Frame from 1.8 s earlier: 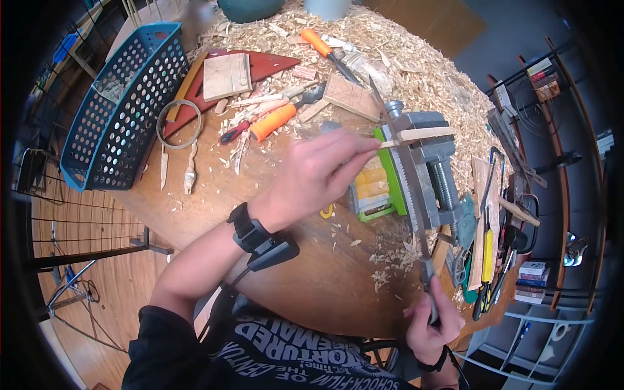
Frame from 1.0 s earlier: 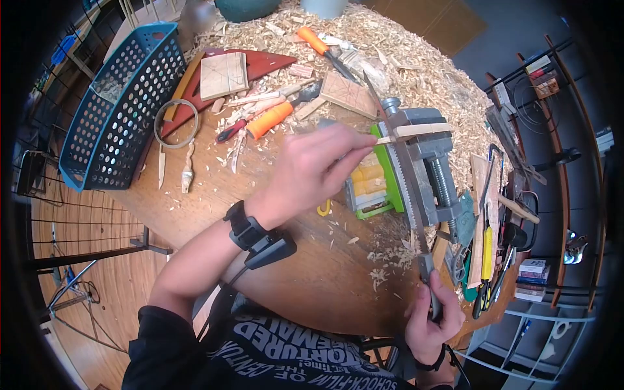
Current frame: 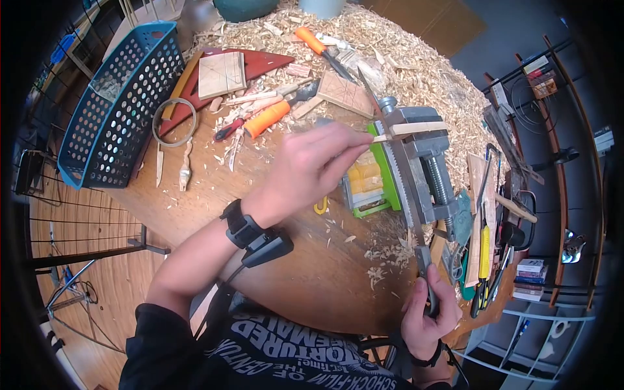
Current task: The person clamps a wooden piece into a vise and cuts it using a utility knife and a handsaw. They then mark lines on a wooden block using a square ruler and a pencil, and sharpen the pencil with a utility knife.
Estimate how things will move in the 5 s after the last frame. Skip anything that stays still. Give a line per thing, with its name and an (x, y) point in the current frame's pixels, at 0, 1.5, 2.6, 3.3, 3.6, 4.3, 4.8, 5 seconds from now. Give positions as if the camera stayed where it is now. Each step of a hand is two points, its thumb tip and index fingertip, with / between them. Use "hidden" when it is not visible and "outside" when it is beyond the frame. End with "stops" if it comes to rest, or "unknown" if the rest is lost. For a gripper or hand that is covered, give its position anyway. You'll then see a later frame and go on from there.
long metal file with grey handle: (404, 187) (395, 151) (396, 137) (402, 187) (402, 176) (402, 177) (398, 170) (399, 179)
right hand: (416, 283)/(424, 274) (405, 241)/(416, 233) (415, 227)/(423, 209) (415, 287)/(423, 274) (414, 270)/(422, 261) (418, 274)/(428, 260) (410, 265)/(421, 259) (406, 276)/(419, 270)

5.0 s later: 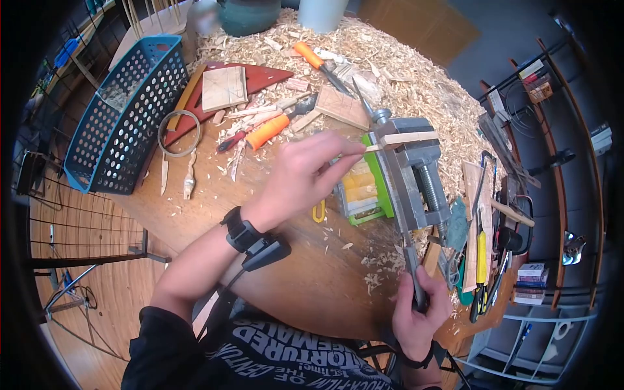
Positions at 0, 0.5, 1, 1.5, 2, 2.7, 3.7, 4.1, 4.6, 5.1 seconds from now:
long metal file with grey handle: (393, 187) (393, 187) (394, 187) (394, 188) (395, 188) (393, 183) (382, 151) (384, 151) (390, 162) (390, 162)
right hand: (401, 280)/(414, 274) (407, 280)/(420, 281) (406, 276)/(419, 280) (407, 279)/(418, 281) (405, 279)/(417, 279) (404, 274)/(416, 276) (392, 217)/(400, 222) (396, 229)/(403, 227) (403, 250)/(413, 250) (411, 250)/(428, 243)

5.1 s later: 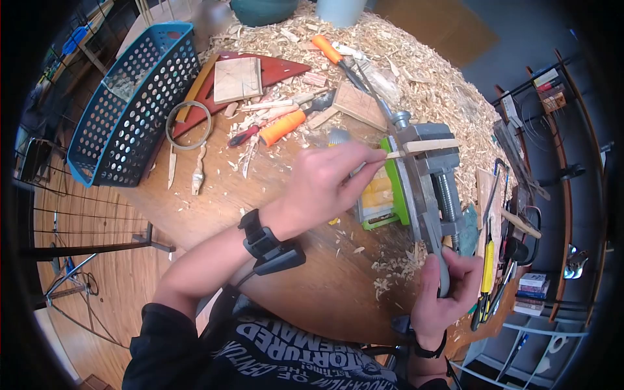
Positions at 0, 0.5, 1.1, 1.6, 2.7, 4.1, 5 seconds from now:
long metal file with grey handle: (410, 170) (411, 175) (404, 182) (518, 203) hidden hidden hidden
long flat wooden board: (486, 219) (486, 219) (486, 219) (486, 219) (485, 236) (499, 238) (534, 206)
right hand: (425, 261)/(443, 255) (426, 262)/(440, 260) (425, 280)/(445, 279) (500, 277)/(506, 274) (489, 289)/(489, 295) (500, 279)/(502, 282) (527, 242)/(531, 241)

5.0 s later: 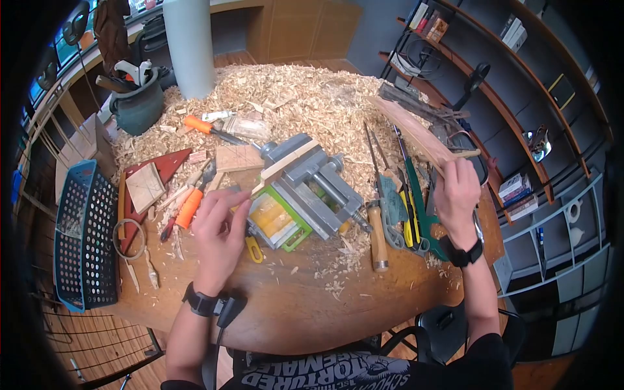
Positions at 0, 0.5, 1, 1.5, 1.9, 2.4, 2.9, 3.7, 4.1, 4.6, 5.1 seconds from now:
green-handled hacksaw: (414, 195) (414, 195) (414, 195) (416, 189) (418, 187) (450, 175) (464, 174) (432, 161) (383, 166) (248, 212) (254, 207)
long flat wooden board: (421, 139) (375, 132) (380, 142) stops
right hand: (446, 170)/(447, 168) (389, 167)/(396, 159) (439, 226)/(446, 230) (429, 252)/(438, 241) (436, 254)/(443, 241) (462, 220)/(462, 233) (491, 220)/(486, 236) (478, 217)/(470, 236) (475, 261)/(459, 269) (427, 317)/(411, 294) (395, 301)/(390, 299)

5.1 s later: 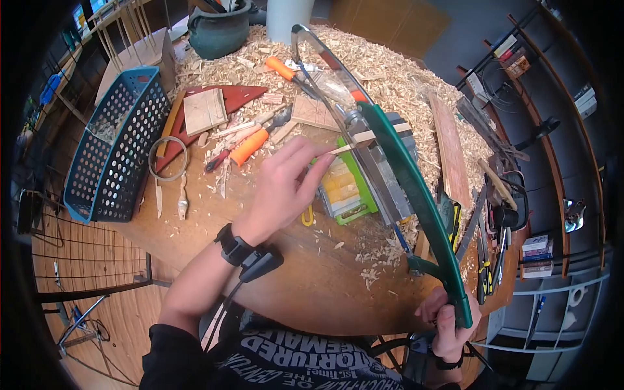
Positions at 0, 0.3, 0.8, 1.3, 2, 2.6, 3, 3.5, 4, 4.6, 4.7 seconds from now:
green-handled hacksaw: (400, 164) (393, 167) (418, 177) (419, 189) (395, 133) (391, 129) (390, 128) (415, 167) (425, 193) (389, 129) (388, 125)
right hand: (444, 307)/(432, 304) (434, 312)/(425, 315) (468, 320)/(453, 325) (461, 333)/(448, 333) (425, 231)/(416, 266) (418, 237)/(413, 275) (415, 240)/(415, 278) (455, 318)/(448, 305) (452, 337)/(443, 349) (407, 219)/(403, 253) (405, 211)/(401, 247)

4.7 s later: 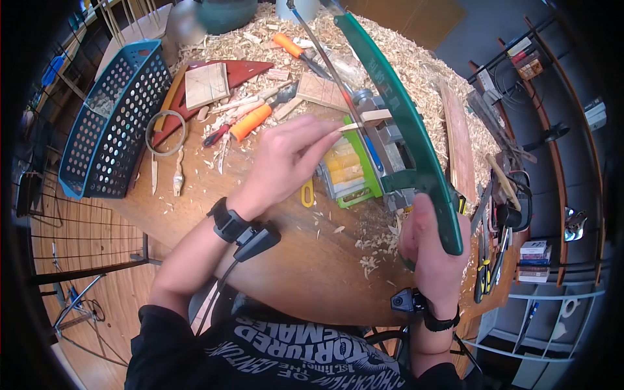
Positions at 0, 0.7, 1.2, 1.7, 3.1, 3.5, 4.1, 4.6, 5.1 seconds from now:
green-handled hacksaw: (401, 103) (405, 119) (434, 189) (422, 163) (425, 136) (418, 135) (414, 126) (398, 100) (400, 109)
right hand: (414, 198)/(407, 236) (416, 250)/(416, 264) (436, 331)/(431, 349) (439, 315)/(443, 312) (481, 276)/(464, 266) (451, 281)/(439, 276) (433, 249)/(424, 275) (410, 203)/(402, 234) (400, 237)/(395, 261)

